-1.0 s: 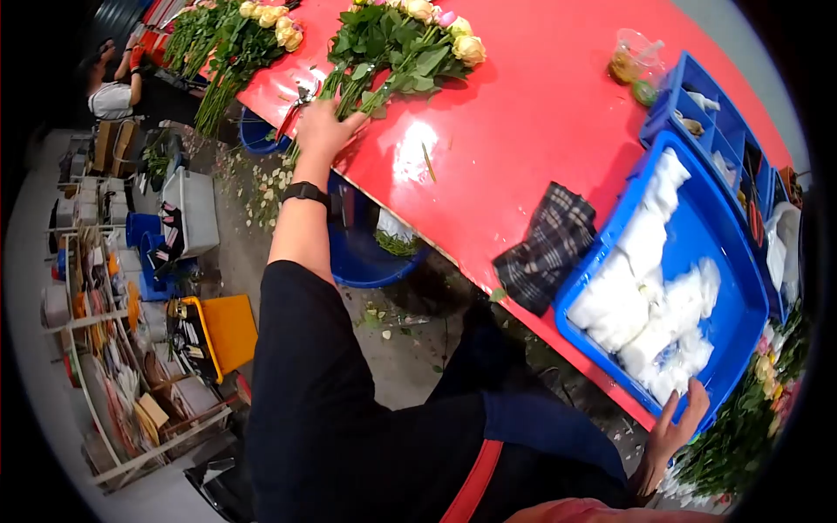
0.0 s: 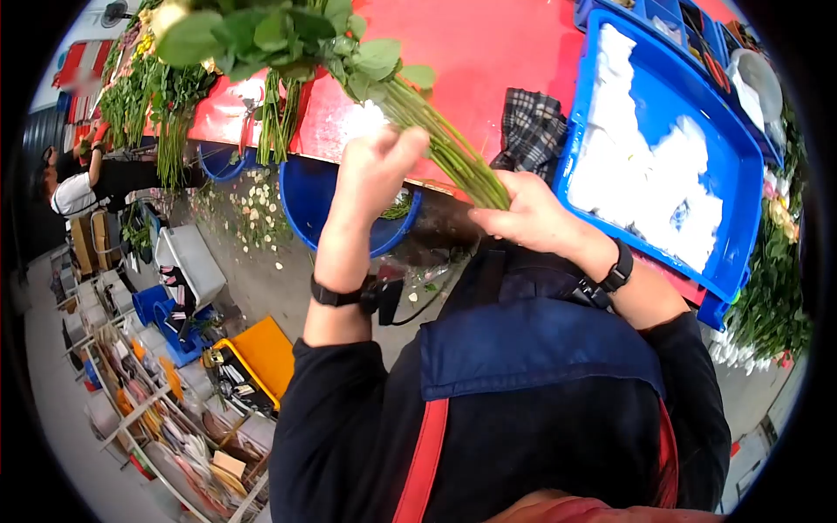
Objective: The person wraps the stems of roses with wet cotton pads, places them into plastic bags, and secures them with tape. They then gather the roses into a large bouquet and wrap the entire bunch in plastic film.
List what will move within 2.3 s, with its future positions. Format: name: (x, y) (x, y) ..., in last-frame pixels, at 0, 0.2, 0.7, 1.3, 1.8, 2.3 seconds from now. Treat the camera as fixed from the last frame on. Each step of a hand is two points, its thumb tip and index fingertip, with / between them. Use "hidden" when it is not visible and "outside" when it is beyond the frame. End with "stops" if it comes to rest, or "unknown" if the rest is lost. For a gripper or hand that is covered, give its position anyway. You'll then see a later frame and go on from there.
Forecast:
bunch of roses with long leafy stems: (343, 65) (374, 96) (509, 178) (598, 317) (628, 305) (642, 271)
wet white cotton pad: hidden hidden hidden hidden (662, 223) (686, 230)
left hand: (412, 130)/(420, 139) (479, 198)/(482, 209) (601, 298)/(587, 312) (641, 313)/(629, 281) (663, 254)/(653, 263) (689, 220)/(679, 225)
right hand: (474, 218)/(476, 209) (512, 229)/(517, 217) (600, 282)/(600, 269) (649, 313)/(650, 295) (668, 224)/(666, 223) (690, 232)/(683, 219)

